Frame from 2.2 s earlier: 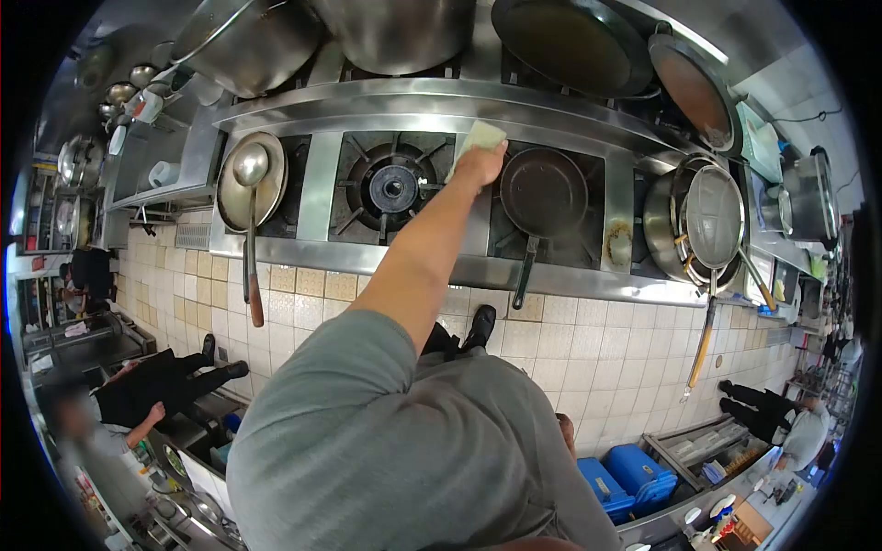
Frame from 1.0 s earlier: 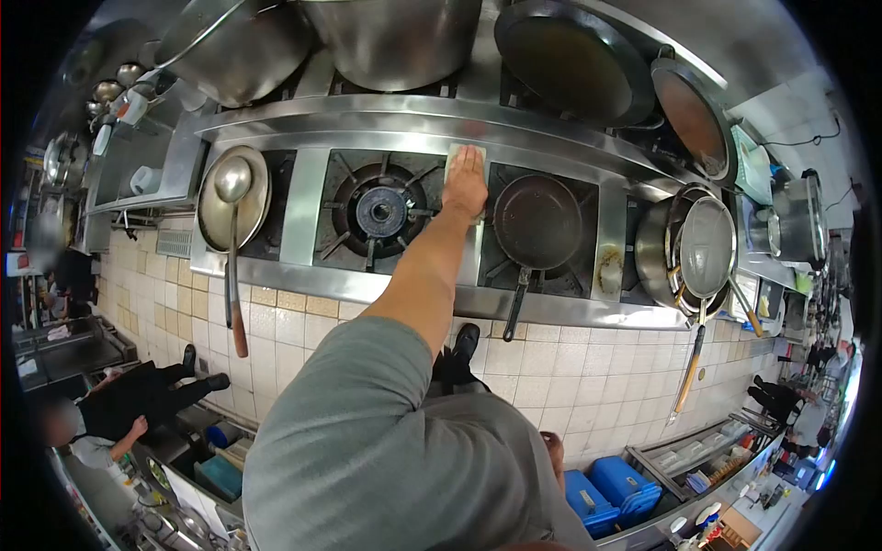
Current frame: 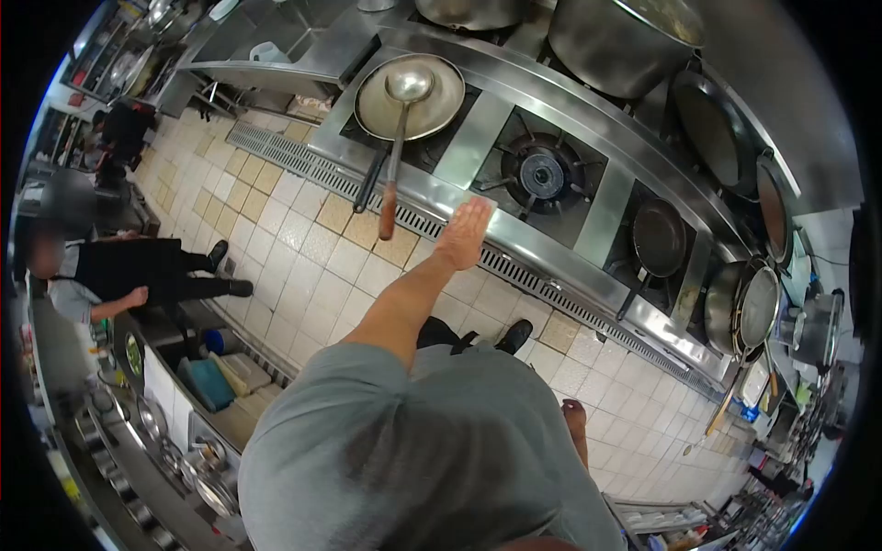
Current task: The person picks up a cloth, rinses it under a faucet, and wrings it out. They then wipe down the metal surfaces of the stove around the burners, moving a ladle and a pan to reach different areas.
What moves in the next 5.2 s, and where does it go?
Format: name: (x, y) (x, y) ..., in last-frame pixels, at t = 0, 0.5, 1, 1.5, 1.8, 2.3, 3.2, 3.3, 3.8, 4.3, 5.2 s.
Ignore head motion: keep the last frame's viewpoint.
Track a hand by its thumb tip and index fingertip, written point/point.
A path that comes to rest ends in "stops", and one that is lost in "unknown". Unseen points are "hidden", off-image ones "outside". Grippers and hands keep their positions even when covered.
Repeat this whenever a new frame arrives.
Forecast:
pale green cleaning cloth: (481, 208) (428, 180) (426, 197) (445, 185) (455, 178) (473, 168) (478, 75) (480, 74) (467, 65) (367, 44) (359, 25)
left hand: (479, 240)/(486, 202) (431, 217)/(429, 174) (419, 211)/(427, 193) (262, 241)/(258, 240) (218, 282)/(219, 287) (236, 248)/(238, 244) (219, 205)/(223, 208) (223, 219)/(230, 214) (209, 226)/(212, 232) (217, 234)/(227, 240) (227, 215)/(234, 219)
right hand: (566, 401)/(564, 395) (481, 332)/(480, 327) (437, 190)/(435, 187) (431, 188)/(435, 188) (435, 190)/(444, 187) (463, 171)/(468, 169) (486, 70)/(484, 84) (489, 64)/(488, 76) (463, 49)/(477, 66) (360, 47)/(372, 53) (367, 21)/(366, 18)

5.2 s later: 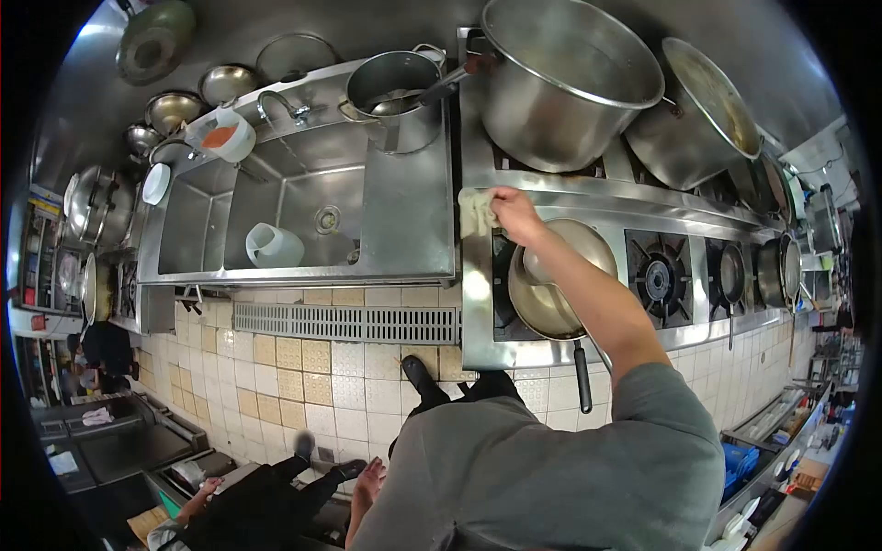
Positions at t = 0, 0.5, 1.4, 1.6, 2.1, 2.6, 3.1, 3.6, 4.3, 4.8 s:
pale green cleaning cloth: (477, 211) (472, 165) (621, 194) (647, 197) (642, 214) (581, 205) (513, 200) (498, 196) (472, 188) (572, 443)
left hand: (379, 460)/(380, 454) (382, 463)/(380, 453) (386, 442)/(383, 438) (379, 448)/(379, 445) (384, 468)/(383, 467) (379, 464)/(376, 457) (379, 478)/(379, 467) (368, 513)/(372, 494) (386, 487)/(385, 485) (536, 451)/(535, 418)
right hand: (488, 203)/(478, 196) (471, 187)/(460, 159) (627, 204)/(623, 181) (652, 202)/(652, 180) (655, 200)/(653, 201) (598, 191)/(589, 190) (547, 181)/(540, 185) (572, 190)/(560, 192) (487, 188)/(468, 170) (584, 443)/(583, 425)

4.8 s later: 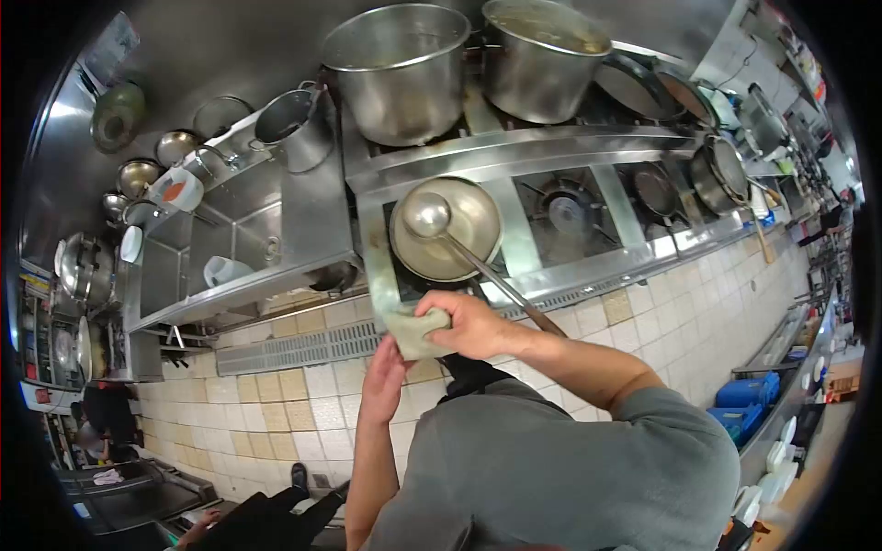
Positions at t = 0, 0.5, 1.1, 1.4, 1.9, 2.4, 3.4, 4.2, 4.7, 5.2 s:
pale green cleaning cloth: (416, 332) (487, 364) (552, 157) (516, 140) (529, 140) (624, 136) (635, 150) (647, 155) (586, 155) (492, 164)
left hand: (396, 355)/(396, 328) (480, 370)/(468, 365) (513, 403)/(480, 404) (562, 469)/(548, 481) (554, 444)/(538, 446) (545, 431)/(532, 433) (549, 462)/(540, 463) (535, 448)/(529, 448) (540, 469)/(533, 467) (554, 471)/(552, 467)
right hand: (432, 332)/(422, 311) (510, 364)/(505, 345) (557, 149)/(549, 139) (520, 119)/(518, 105) (529, 141)/(516, 126) (628, 136)/(619, 121) (641, 150)/(639, 151) (652, 155)/(649, 155) (637, 149)/(636, 151) (498, 179)/(494, 178)

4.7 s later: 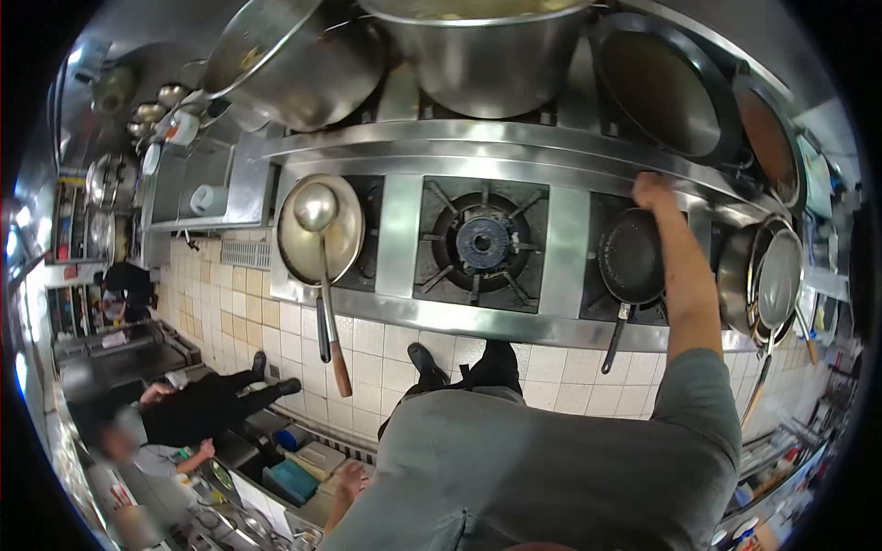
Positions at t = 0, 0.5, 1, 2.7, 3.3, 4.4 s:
pale green cleaning cloth: (540, 173) (382, 165) (392, 313) (691, 388) (675, 391) (608, 354)
left hand: (353, 459)/(356, 454) (374, 467)/(380, 462) (311, 433)/(316, 429) (452, 441)/(445, 427) (575, 407)/(576, 381) (602, 375)/(605, 354)
right hand: (642, 186)/(643, 188) (383, 186)/(385, 181) (401, 330)/(389, 308) (699, 383)/(700, 374) (676, 398)/(680, 386) (633, 340)/(608, 335)

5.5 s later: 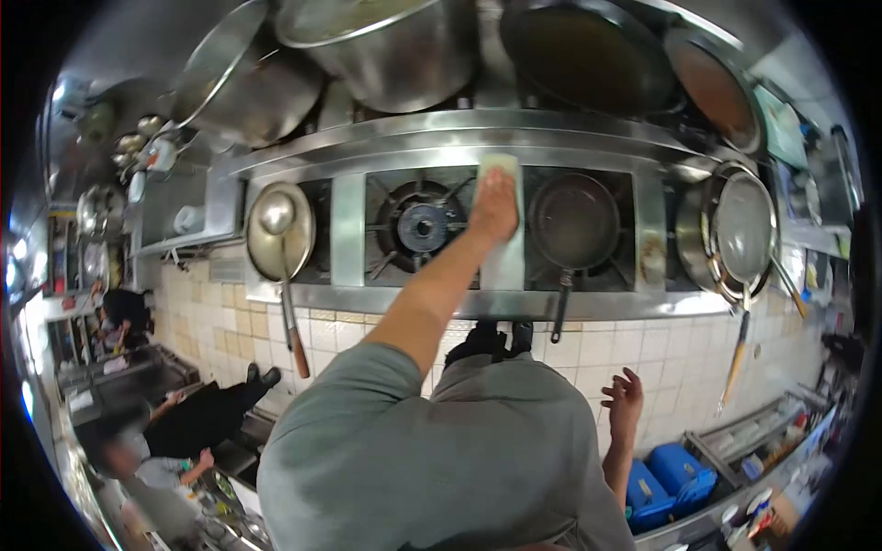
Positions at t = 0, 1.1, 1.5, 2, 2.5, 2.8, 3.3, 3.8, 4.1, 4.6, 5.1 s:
pale green cleaning cloth: (499, 176) (638, 163) (674, 171) (572, 177) (528, 135) (558, 134) (661, 144) (705, 147) (687, 155) (532, 135) (432, 136)
left hand: (507, 196)/(505, 170) (626, 168)/(637, 164) (661, 174)/(662, 172) (578, 167)/(577, 141) (519, 138)/(518, 104) (554, 134)/(557, 110) (658, 147)/(668, 130) (696, 157)/(714, 146) (682, 152)/(692, 141) (524, 129)/(529, 107) (424, 128)/(423, 108)
right hand: (617, 380)/(624, 366) (628, 434)/(628, 426) (632, 446)/(633, 436) (631, 428)/(632, 415) (643, 412)/(645, 403) (632, 430)/(632, 421) (626, 430)/(625, 422) (621, 439)/(621, 431) (622, 442)/(622, 435) (635, 426)/(635, 416) (629, 404)/(629, 392)

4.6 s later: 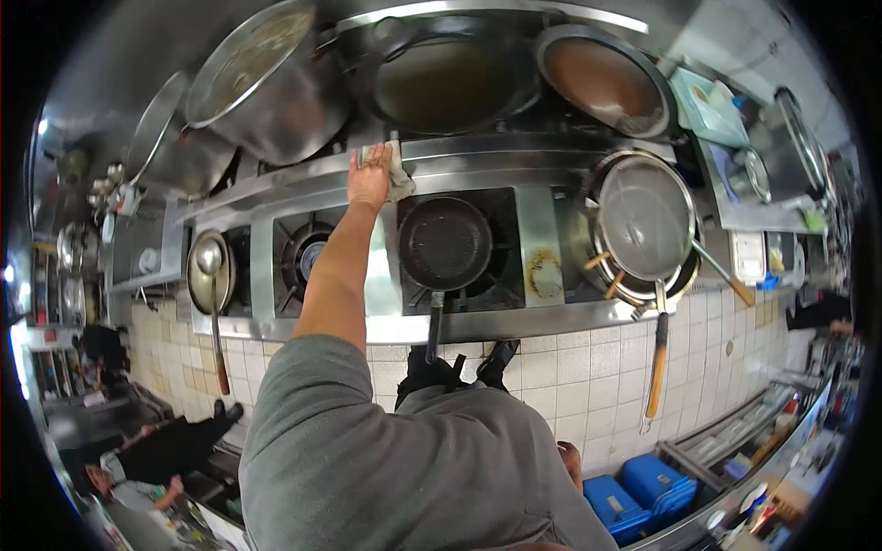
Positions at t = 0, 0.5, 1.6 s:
pale green cleaning cloth: (391, 168) (311, 182) (384, 294)
left hand: (381, 163)/(387, 142) (302, 177)/(302, 158) (390, 331)/(386, 311)
right hand: (558, 447)/(560, 436) (546, 425)/(546, 412) (561, 404)/(563, 394)

